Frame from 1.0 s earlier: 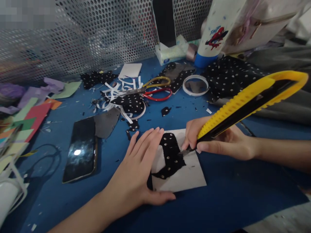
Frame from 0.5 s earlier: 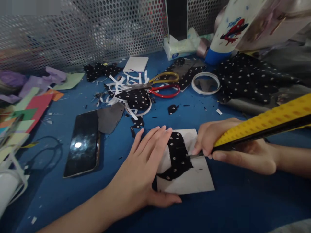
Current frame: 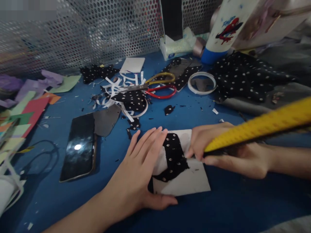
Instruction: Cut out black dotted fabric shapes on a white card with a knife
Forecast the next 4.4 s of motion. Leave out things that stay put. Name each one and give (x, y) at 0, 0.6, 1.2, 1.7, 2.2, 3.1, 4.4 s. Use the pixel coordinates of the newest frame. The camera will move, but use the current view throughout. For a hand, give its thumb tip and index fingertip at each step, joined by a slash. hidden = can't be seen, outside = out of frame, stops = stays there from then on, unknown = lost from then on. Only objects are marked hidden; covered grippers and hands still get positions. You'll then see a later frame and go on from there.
yellow utility knife: (260, 129) (265, 117) (259, 113) (266, 135) (279, 127) (246, 130) hidden
left hand: (173, 197)/(167, 134) (173, 195)/(167, 133) (177, 201)/(168, 133) (175, 200)/(167, 133) (175, 198)/(168, 133) (179, 205)/(168, 134) (181, 203)/(176, 144)
right hand: (204, 166)/(199, 164) (203, 156)/(198, 157) (204, 154)/(198, 154) (206, 172)/(201, 171) (211, 168)/(203, 163) (202, 163)/(196, 161) unknown

